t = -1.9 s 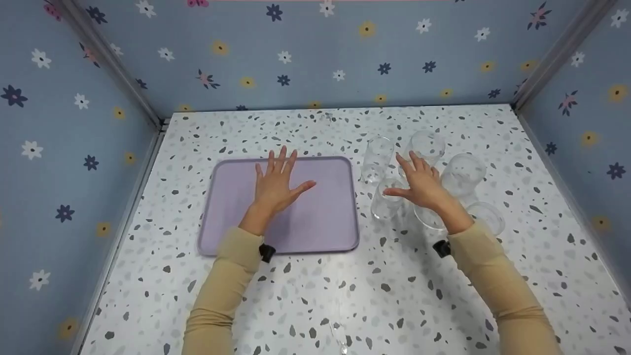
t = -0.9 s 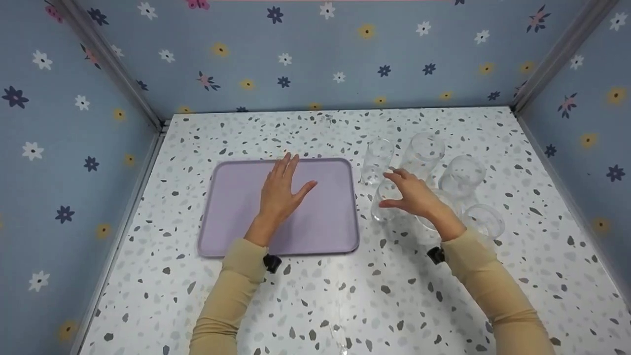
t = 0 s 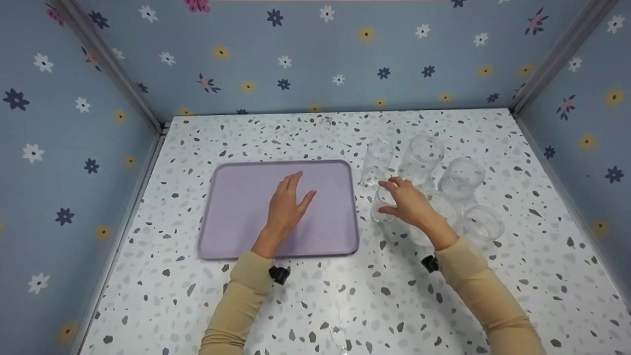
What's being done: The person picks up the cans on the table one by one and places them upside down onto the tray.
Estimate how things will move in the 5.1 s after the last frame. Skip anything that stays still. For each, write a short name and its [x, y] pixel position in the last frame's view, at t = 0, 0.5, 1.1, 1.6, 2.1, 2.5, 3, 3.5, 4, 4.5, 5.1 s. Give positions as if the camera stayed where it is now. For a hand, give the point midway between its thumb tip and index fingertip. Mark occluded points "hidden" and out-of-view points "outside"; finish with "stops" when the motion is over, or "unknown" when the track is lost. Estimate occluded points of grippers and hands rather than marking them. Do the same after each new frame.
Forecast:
small clear plastic jar: [387, 202] [385, 201] [375, 196] [361, 193] [350, 195] [348, 197] [347, 198] [338, 197] [320, 199] [297, 197] [278, 192]
left hand: [302, 177] [305, 182] [311, 182] [316, 183] [321, 183] [324, 184] [325, 185] [319, 185] [307, 185] [286, 180] [271, 173]
right hand: [371, 191] [373, 188] [370, 183] [365, 181] [361, 183] [361, 184] [362, 185] [366, 185] [378, 191] [402, 193] [414, 194]

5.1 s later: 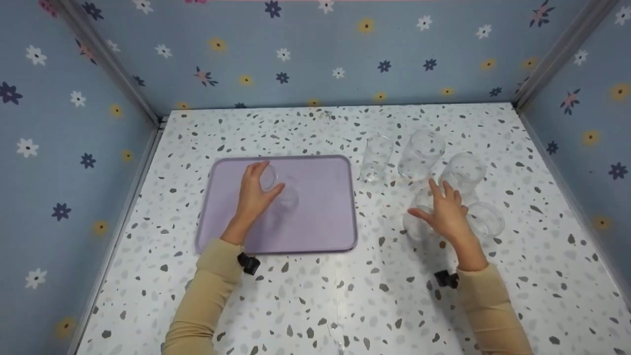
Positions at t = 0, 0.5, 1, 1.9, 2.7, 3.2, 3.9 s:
small clear plastic jar: [276, 187] [259, 179] [245, 174] [227, 171] stops
left hand: [269, 168] [254, 159] [241, 154] [221, 152] [222, 150] [223, 148] [224, 143]

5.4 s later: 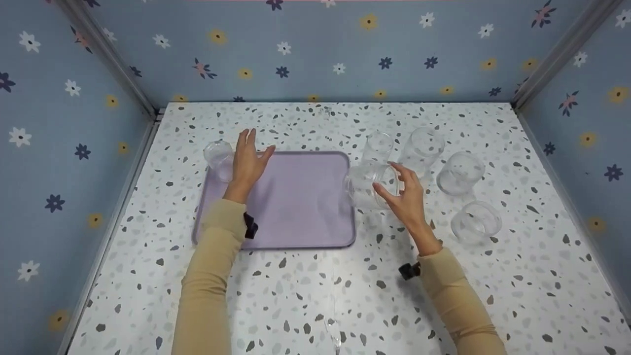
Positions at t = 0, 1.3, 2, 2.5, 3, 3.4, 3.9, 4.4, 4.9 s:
wide clear plastic jar: [373, 186] [344, 185] [341, 185] [340, 184] [337, 181] [329, 181] [315, 182] [298, 181] [289, 176]
left hand: [258, 133] [300, 155] [312, 163] [315, 167] [312, 164] [308, 161] [301, 160] [293, 157] [287, 151]
right hand: [375, 170] [358, 167] [356, 167] [355, 167] [354, 162] [351, 156] [353, 147] [359, 139] [360, 135]

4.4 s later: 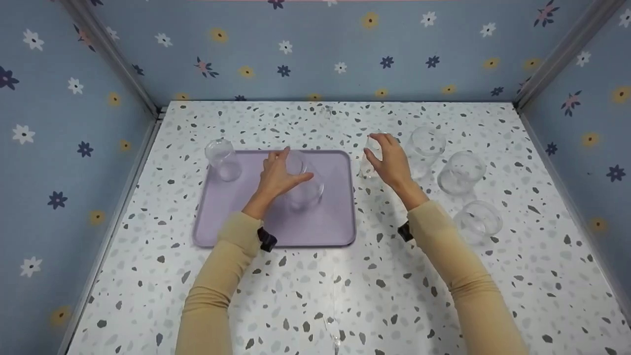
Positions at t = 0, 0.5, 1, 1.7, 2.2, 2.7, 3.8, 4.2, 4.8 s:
wide clear plastic jar: [299, 179] [289, 175] [281, 170] [277, 167] [275, 164] stops
left hand: [293, 155] [287, 150] [281, 145] [276, 144] [277, 142] [278, 142] [287, 135] [296, 131] [306, 128]
right hand: [360, 138] [361, 134] [361, 132] [364, 133] [364, 134] [364, 134] [369, 132] stops

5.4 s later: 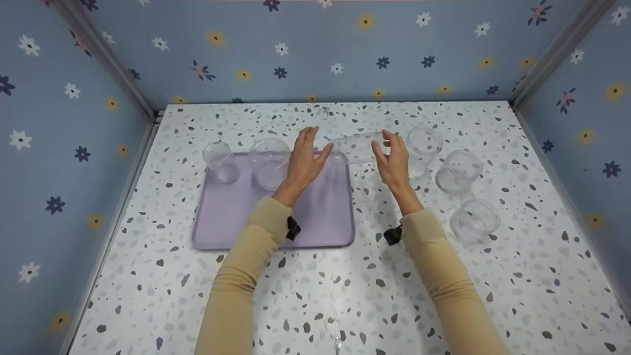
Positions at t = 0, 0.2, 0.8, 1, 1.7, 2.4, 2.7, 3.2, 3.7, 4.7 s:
tall slim clear plastic jar: [359, 148] [357, 149] [354, 151] [353, 152] [354, 154] [348, 151] [342, 151] [335, 154] [332, 158] [328, 158]
left hand: [319, 131] [320, 133] [322, 136] [322, 136] [325, 137] [328, 132] [326, 131] [324, 132] [325, 133] [331, 137]
right hand: [370, 133] [370, 134] [373, 138] [373, 140] [371, 143] [378, 130] [380, 124] [390, 124] [397, 125] [406, 126]

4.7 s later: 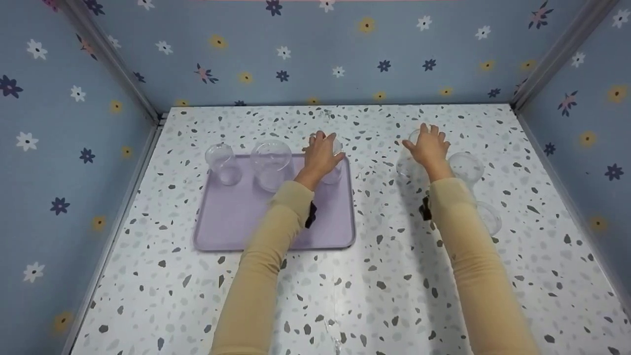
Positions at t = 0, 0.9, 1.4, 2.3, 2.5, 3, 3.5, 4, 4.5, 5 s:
large tall clear plastic jar: [420, 156] [420, 156] [420, 156] [419, 157] [417, 159] [406, 163] [395, 167] [382, 172] [377, 175] [375, 181]
left hand: [333, 139] [335, 139] [335, 137] [336, 130] [335, 131] [331, 134] [335, 141] [341, 155] [344, 165] [345, 174]
right hand: [407, 129] [407, 131] [407, 131] [409, 132] [410, 133] [408, 135] [404, 140] [396, 147] [395, 151] [394, 160]

